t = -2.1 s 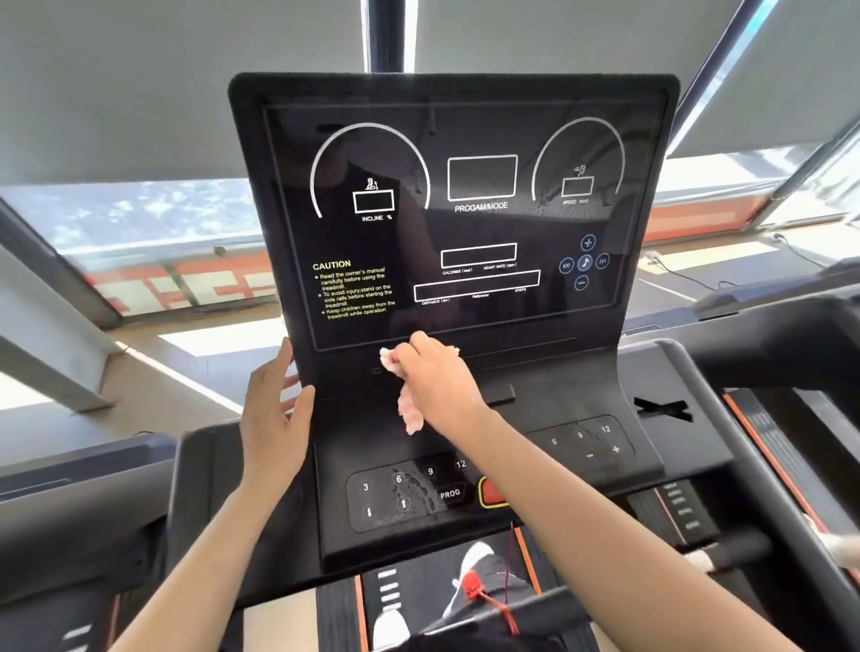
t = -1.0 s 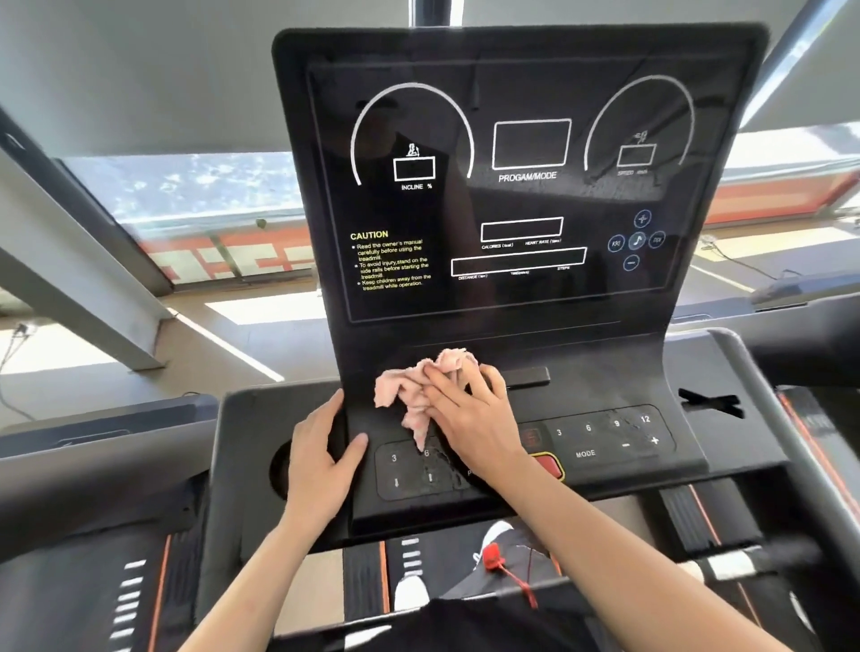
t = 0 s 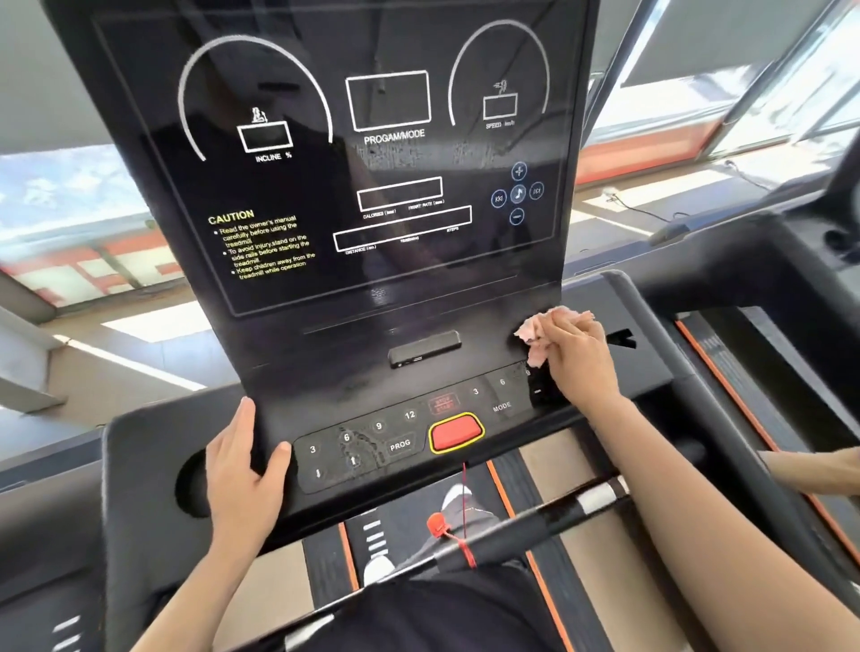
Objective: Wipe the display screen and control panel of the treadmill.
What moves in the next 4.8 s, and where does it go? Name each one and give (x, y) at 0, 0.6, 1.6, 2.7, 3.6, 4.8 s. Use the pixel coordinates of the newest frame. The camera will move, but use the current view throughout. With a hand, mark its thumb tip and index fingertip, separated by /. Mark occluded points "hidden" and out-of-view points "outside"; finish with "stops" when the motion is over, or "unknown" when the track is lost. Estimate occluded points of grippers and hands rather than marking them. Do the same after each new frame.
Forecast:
pink striped cleaning cloth: (548, 332) (461, 369) (277, 436) (542, 369) (430, 420) (333, 480)
left hand: (278, 449)/(246, 405) (274, 458)/(247, 420) (270, 529)/(251, 496) (296, 516)/(264, 482) (296, 516)/(265, 482) (270, 558)/(241, 513)
right hand: (563, 344)/(542, 334) (466, 394)/(447, 371) (280, 480)/(258, 456) (536, 383)/(523, 368) (423, 442)/(409, 422) (363, 508)/(327, 502)

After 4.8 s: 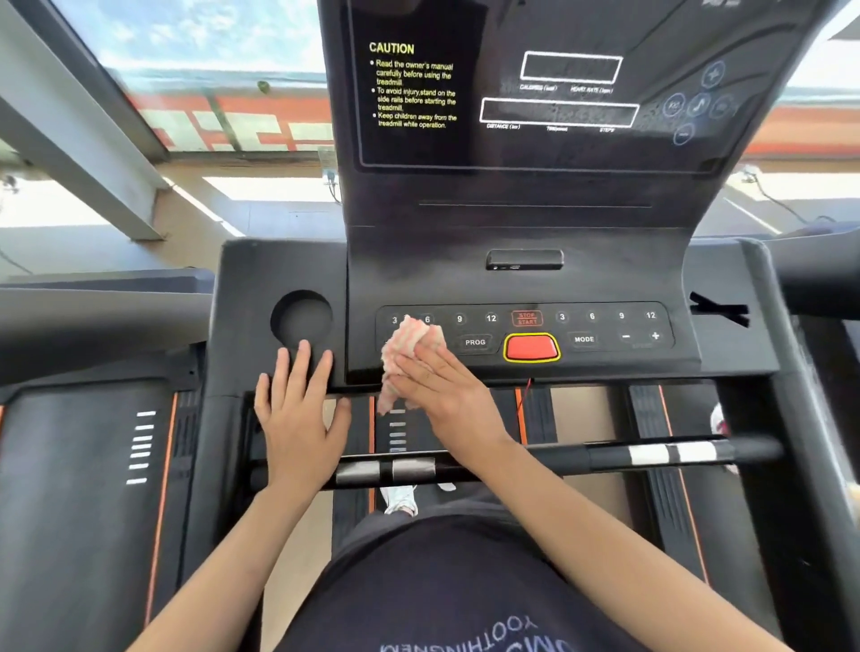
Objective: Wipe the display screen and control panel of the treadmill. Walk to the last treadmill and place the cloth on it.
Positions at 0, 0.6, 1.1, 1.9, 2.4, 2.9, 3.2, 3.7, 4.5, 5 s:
pink striped cleaning cloth: (407, 352) (600, 340) (674, 333) (489, 533) outside outside outside outside outside outside
left hand: (338, 398)/(320, 355) (395, 404)/(337, 362) (402, 406)/(344, 366) (466, 535)/(436, 498) outside outside outside outside outside outside
right hand: (428, 385)/(397, 369) (596, 367)/(588, 342) (655, 352)/(666, 323) (492, 509)/(495, 511) outside outside outside outside outside outside

